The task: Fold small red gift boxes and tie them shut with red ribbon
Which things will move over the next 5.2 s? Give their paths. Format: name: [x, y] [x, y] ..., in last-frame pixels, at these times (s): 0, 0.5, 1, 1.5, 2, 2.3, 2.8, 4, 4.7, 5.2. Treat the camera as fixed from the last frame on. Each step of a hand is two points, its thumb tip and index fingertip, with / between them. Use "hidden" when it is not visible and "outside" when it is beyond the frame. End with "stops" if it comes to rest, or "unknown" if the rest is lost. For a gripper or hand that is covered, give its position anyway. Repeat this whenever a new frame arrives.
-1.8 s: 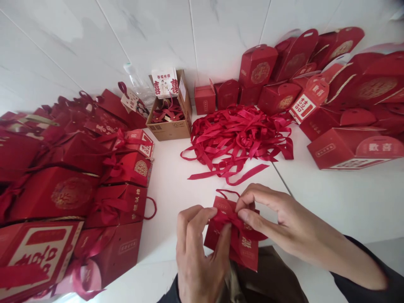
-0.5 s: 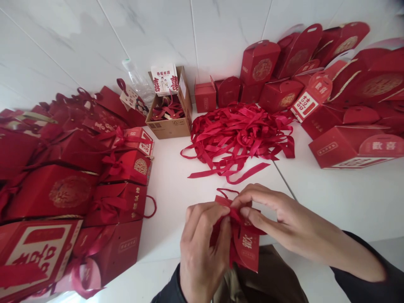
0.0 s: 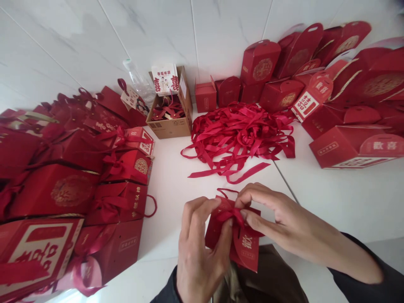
red satin ribbon: [232, 216] [233, 219] [233, 223] [236, 226] [237, 231] [236, 229] [236, 227] [236, 228] [234, 233] [233, 227]
left hand: [218, 217]/[222, 204] [214, 227]/[224, 223] [208, 241]/[224, 239] [209, 257]/[229, 261] [203, 262]/[216, 251] [211, 244]/[224, 248] [207, 272]/[221, 283] [217, 246]/[227, 251] [223, 251]/[232, 251] [219, 231]/[229, 229]
right hand: [238, 211]/[236, 215] [243, 211]/[243, 215] [248, 203]/[249, 208] [250, 198]/[254, 206] [258, 194]/[253, 195] [248, 215]/[254, 223] [256, 190]/[261, 198] [247, 244]/[259, 251] [238, 223]/[235, 227] [239, 218]/[241, 224]

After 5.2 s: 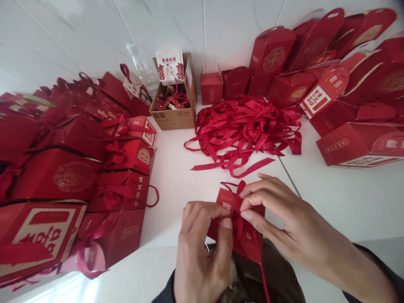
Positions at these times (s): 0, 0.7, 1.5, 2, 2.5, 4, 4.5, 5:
red satin ribbon: [238, 219] [240, 213] [244, 219] [245, 223] [249, 229] [241, 229] [241, 232] [243, 234]
left hand: [224, 222]/[233, 220] [229, 217]/[236, 218] [227, 223]/[234, 222] [231, 260]/[239, 271] unknown
right hand: [245, 210]/[246, 216] [247, 212]/[246, 218] [257, 195]/[247, 195] [253, 197]/[252, 201] [254, 190]/[251, 193] [250, 247]/[247, 244] [260, 257]/[269, 269] [251, 209]/[249, 211]

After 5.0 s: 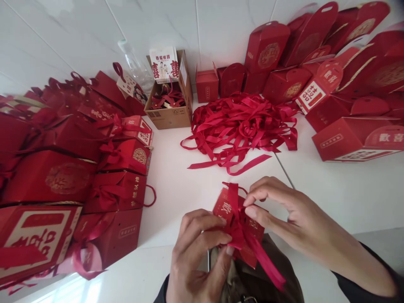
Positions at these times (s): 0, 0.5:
left hand: [226, 242]/[233, 241] [221, 244]/[227, 248]

